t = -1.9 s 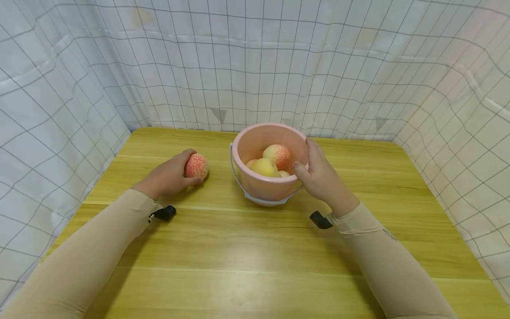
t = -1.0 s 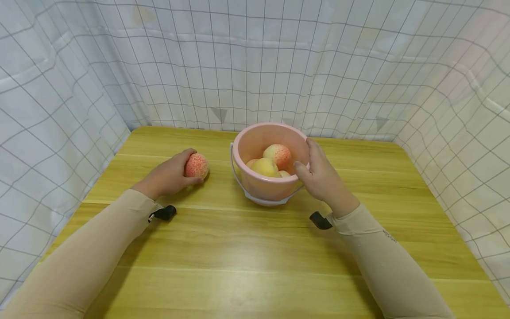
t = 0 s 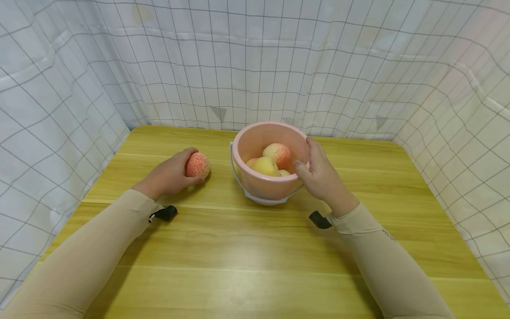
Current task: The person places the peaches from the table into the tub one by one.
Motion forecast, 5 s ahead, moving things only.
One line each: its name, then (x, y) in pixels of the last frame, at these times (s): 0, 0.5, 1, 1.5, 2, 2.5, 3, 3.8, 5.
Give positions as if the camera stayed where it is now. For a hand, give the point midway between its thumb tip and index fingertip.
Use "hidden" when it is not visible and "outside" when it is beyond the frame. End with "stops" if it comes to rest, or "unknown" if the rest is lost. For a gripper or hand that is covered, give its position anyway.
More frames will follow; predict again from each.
speckled pink and yellow peach: (198, 166) (198, 164) (198, 161) (197, 159) (197, 157) (197, 156) (195, 150) (193, 140) (200, 129)
left hand: (193, 166) (193, 164) (194, 162) (193, 160) (192, 158) (192, 158) (191, 152) (190, 140) (197, 131)

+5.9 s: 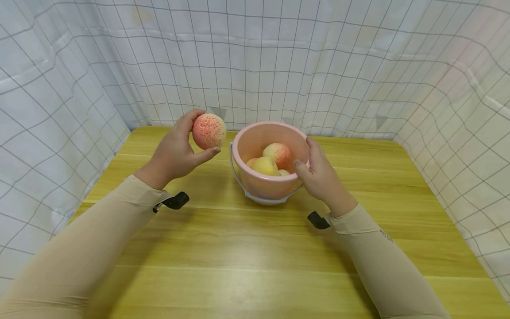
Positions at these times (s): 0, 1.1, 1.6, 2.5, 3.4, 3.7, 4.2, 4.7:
speckled pink and yellow peach: (209, 131) (224, 128) (230, 129) (249, 134) (262, 137) (265, 137) (271, 137) (290, 159)
left hand: (206, 132) (221, 130) (227, 131) (244, 135) (257, 138) (261, 137) (266, 137) (260, 132)

